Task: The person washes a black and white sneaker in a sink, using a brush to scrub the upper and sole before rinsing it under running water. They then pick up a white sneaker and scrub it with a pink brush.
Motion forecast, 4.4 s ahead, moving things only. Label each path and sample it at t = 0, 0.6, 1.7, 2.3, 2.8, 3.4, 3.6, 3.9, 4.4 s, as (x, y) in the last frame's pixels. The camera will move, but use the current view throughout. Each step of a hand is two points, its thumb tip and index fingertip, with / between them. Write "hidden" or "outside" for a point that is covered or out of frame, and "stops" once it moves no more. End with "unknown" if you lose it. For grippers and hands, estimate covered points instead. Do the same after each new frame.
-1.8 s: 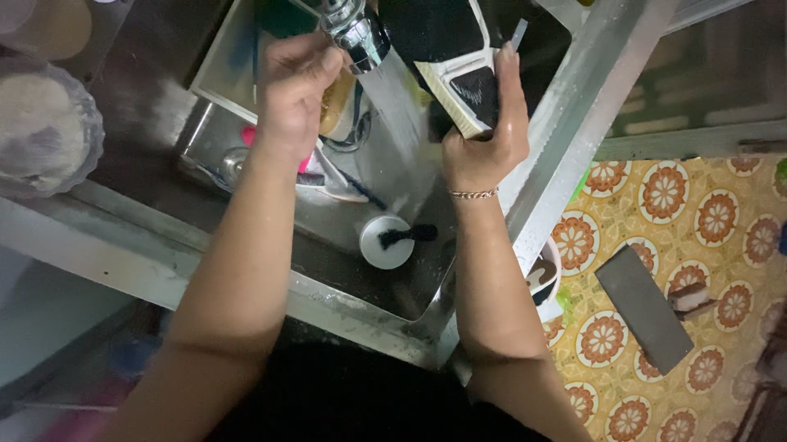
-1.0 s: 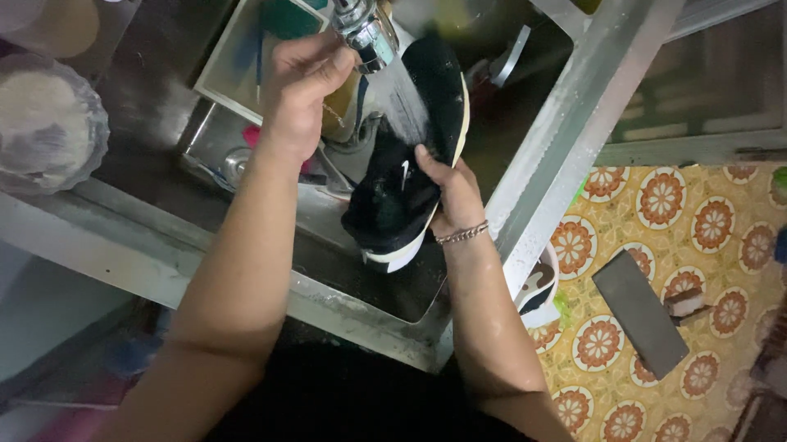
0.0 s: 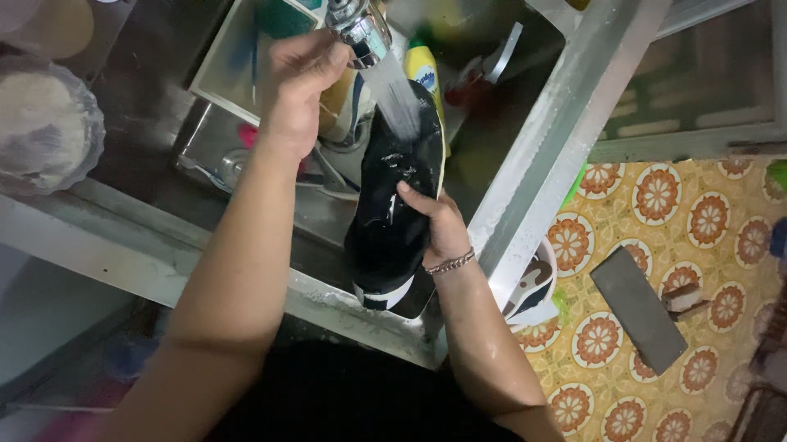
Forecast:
black sneaker with white sole: (396, 196) (404, 180) (431, 128) (461, 109) (488, 103) (494, 90) (485, 83) (461, 79) (469, 76)
chrome flexible faucet sprayer: (360, 31) (362, 31) (359, 36) (352, 47) (352, 54) (333, 61) (323, 75) stops
left hand: (339, 51)/(357, 40) (339, 50)/(359, 43) (334, 55)/(347, 49) (322, 64)/(332, 54) (301, 52)/(324, 35) (358, 76)/(386, 82) (410, 108)/(406, 121) (393, 110)/(380, 117) (389, 107)/(390, 128)
right hand: (403, 187)/(396, 173) (414, 177)/(405, 161) (444, 128)/(433, 118) (474, 102)/(469, 86) (503, 94)/(504, 87) (504, 83)/(517, 75) (496, 84)/(512, 76) (464, 86)/(482, 80) (473, 86)/(493, 77)

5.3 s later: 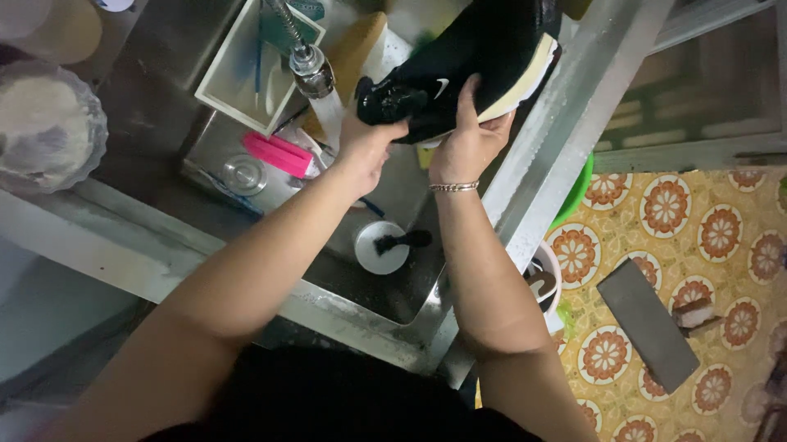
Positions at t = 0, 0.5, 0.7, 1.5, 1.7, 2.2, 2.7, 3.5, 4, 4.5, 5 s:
black sneaker with white sole: (465, 74) (464, 73) (431, 65) (449, 68) (440, 82) (440, 85) (447, 84) (436, 85) (435, 92) (404, 115) (387, 140)
chrome flexible faucet sprayer: (312, 71) (312, 71) (312, 71) (350, 39) (351, 40) (352, 38) (351, 39) (346, 49) stops
left hand: (409, 125)/(392, 93) (398, 102)/(398, 103) (376, 94)/(395, 105) (308, 66)/(338, 59) (313, 46)/(348, 6) (315, 44)/(351, 12) (314, 46)/(350, 19) (302, 43)/(345, 18) (302, 44)/(345, 16) (301, 41)/(347, 18) (304, 42)/(347, 9)
right hand: (468, 83)/(490, 75) (463, 86)/(494, 72) (450, 88)/(489, 56) (446, 78)/(475, 56) (446, 81)/(465, 72) (446, 80)/(464, 80) (454, 78)/(470, 71) (448, 80)/(461, 75) (448, 84)/(457, 82) (422, 99)/(423, 97) (406, 123)/(386, 115)

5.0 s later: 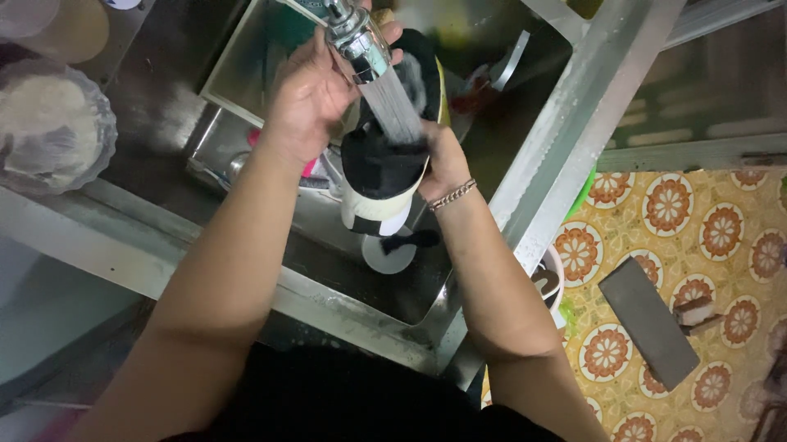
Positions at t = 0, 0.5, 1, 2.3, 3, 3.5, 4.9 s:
black sneaker with white sole: (393, 138) (387, 139) (400, 116) (452, 85) (430, 77) (429, 69) (333, 118)
chrome flexible faucet sprayer: (359, 47) (361, 50) (357, 51) (364, 50) (336, 72) (327, 70) (327, 70)
left hand: (317, 39)/(359, 6) (321, 40)/(362, 13) (315, 41)/(360, 15) (320, 37)/(363, 19) (316, 42)/(353, 47) (365, 86)/(369, 93) (290, 39)/(289, 28)
right hand: (413, 121)/(392, 113) (401, 122)/(387, 113) (404, 130)/(406, 106) (438, 94)/(475, 86) (446, 94)/(487, 59) (423, 80)/(460, 70) (335, 179)/(373, 112)

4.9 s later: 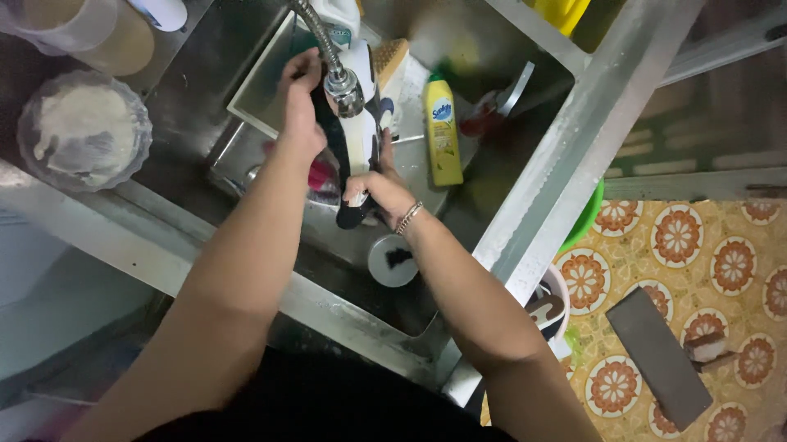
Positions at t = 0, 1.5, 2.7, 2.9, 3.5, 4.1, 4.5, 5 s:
black sneaker with white sole: (352, 133) (432, 173) (544, 233) (569, 227) (569, 227) hidden hidden hidden
white sneaker with blue swoosh: hidden (467, 114) (421, 98) (414, 101) (452, 157) (460, 151) (496, 121) (490, 131)
left hand: (314, 59)/(315, 49) (336, 113)/(347, 119) (355, 135)/(331, 116) (357, 121)/(322, 102) (378, 125)/(402, 140) (375, 153)/(415, 180) (413, 160)/(385, 111) (369, 127)/(383, 139)
right hand: (349, 190)/(389, 128) (382, 245)/(451, 171) (539, 249)/(540, 242) (536, 260)/(536, 249) (522, 229)/(539, 209) (503, 135)/(468, 111) (505, 137)/(488, 111) (501, 123)/(471, 102)

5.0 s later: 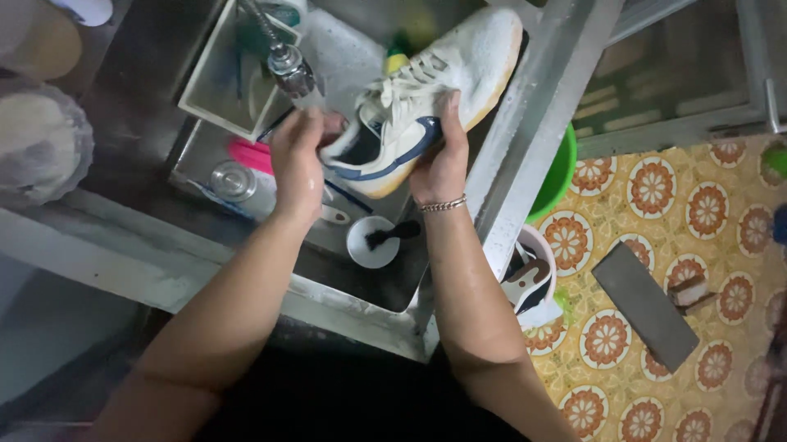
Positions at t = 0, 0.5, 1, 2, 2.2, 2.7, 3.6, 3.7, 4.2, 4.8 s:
white sneaker with blue swoosh: (421, 104) (308, 178) (263, 178) (262, 118) (261, 113) (298, 84) (300, 120) (304, 114) (303, 109) (308, 106)
chrome flexible faucet sprayer: (291, 72) (291, 72) (291, 72) (291, 72) (291, 72) (263, 87) (284, 85) stops
left hand: (321, 117)/(338, 128) (318, 175)/(322, 175) (288, 194)/(301, 187) (272, 128)/(289, 115) (271, 123)/(287, 109) (287, 125)/(306, 106) (306, 122)/(324, 110) (309, 121)/(325, 112) (303, 119)/(314, 113) (301, 118)/(314, 108)
right hand: (454, 100)/(424, 83) (332, 136)/(320, 139) (320, 139)/(301, 149) (332, 103)/(353, 78) (310, 82)/(323, 28) (271, 103)/(265, 61) (318, 83)/(299, 55) (333, 75)/(320, 51) (409, 86)/(410, 89) (369, 128)/(371, 109)

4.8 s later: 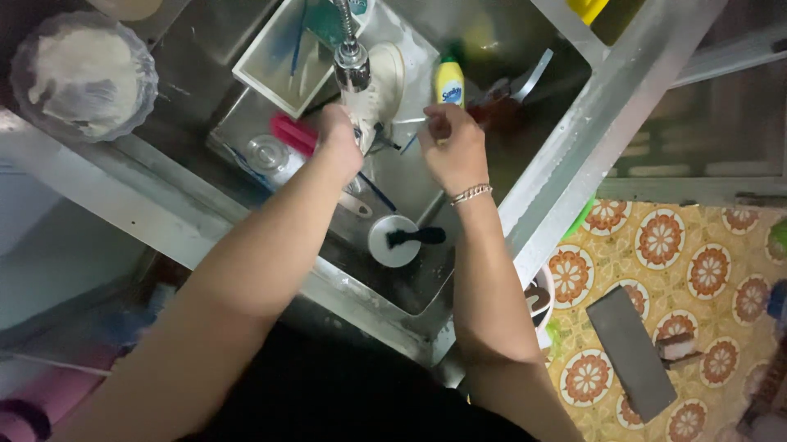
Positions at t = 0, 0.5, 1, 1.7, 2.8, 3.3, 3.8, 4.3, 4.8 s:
white sneaker with blue swoosh: (375, 98) (393, 96) (370, 105) (371, 106) (379, 92) (377, 94) (378, 91) (376, 90) (376, 98)
left hand: (346, 105)/(361, 97) (366, 93)/(370, 94) (343, 110)/(354, 108) (353, 110)/(364, 110) (358, 99)/(374, 96) (367, 96)/(376, 98) (364, 102)/(376, 91) (362, 104)/(376, 93) (348, 96)/(365, 93)
right hand: (422, 131)/(428, 113) (414, 109)/(436, 104) (385, 95)/(365, 108) (393, 98)/(359, 102) (384, 88)/(363, 101) (381, 91)/(372, 99) (381, 93)/(375, 99) (381, 94)/(362, 104) (372, 106)/(364, 107)

